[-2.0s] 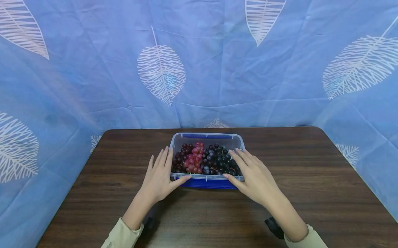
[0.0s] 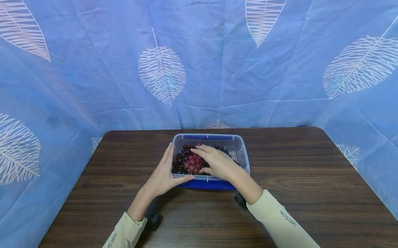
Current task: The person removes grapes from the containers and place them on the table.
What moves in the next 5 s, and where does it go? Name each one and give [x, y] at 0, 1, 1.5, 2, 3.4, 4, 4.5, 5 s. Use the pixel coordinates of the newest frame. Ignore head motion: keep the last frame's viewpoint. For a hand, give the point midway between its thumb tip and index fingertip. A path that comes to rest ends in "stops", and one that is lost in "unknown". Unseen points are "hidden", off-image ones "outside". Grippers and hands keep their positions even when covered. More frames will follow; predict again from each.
bright red grape bunch with green stem: [195, 161] [195, 161] [195, 161] [194, 161] [194, 157] [196, 155] [198, 152] [200, 148]
right hand: [200, 161] [195, 166] [197, 166] [197, 165] [197, 160] [200, 155] [201, 151] [203, 148]

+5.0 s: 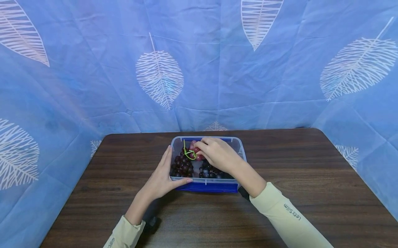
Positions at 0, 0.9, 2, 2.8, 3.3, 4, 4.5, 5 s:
bright red grape bunch with green stem: [197, 150] [201, 147] [212, 141] [223, 139] [231, 138] [240, 136] [248, 134] [257, 135]
right hand: [201, 150] [202, 145] [212, 138] [224, 134] [233, 133] [244, 129] [252, 127] [259, 128]

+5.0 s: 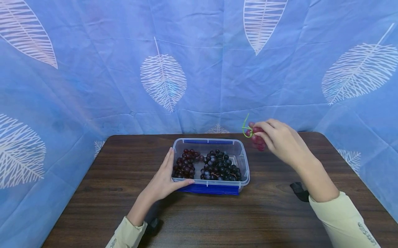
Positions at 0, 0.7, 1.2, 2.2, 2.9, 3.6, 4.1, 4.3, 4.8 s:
bright red grape bunch with green stem: [259, 137] [268, 139] [275, 143] [281, 154] [283, 158] [282, 165] [282, 170] [281, 172] [277, 173]
right hand: [261, 130] [271, 132] [278, 136] [285, 147] [286, 151] [285, 155] [286, 158] [287, 160] [288, 161]

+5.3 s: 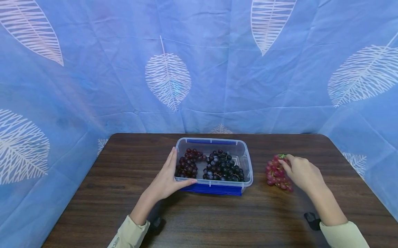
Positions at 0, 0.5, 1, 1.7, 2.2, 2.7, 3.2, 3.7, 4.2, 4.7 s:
right hand: [288, 161] [285, 159] [282, 159] [280, 156] [276, 156] [270, 154] [263, 154] [255, 152] [246, 153] [237, 154]

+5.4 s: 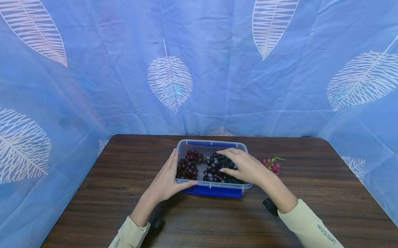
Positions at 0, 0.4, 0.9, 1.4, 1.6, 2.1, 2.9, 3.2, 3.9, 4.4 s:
right hand: [223, 161] [219, 165] [217, 167] [217, 168] [216, 167] [212, 169] [212, 172] [212, 171] [214, 169] [213, 166]

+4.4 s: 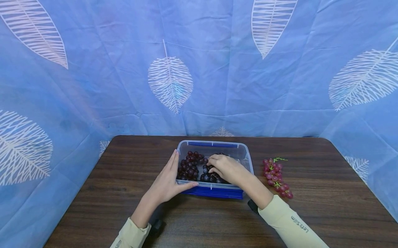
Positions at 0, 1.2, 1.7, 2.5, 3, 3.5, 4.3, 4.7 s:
dusky blue-purple grape bunch: [210, 172] [208, 170] [209, 168] [209, 163] [212, 160] [218, 158] [224, 154] [228, 151]
right hand: [214, 167] [215, 163] [215, 161] [215, 156] [219, 152] [224, 149] [233, 145] [237, 142]

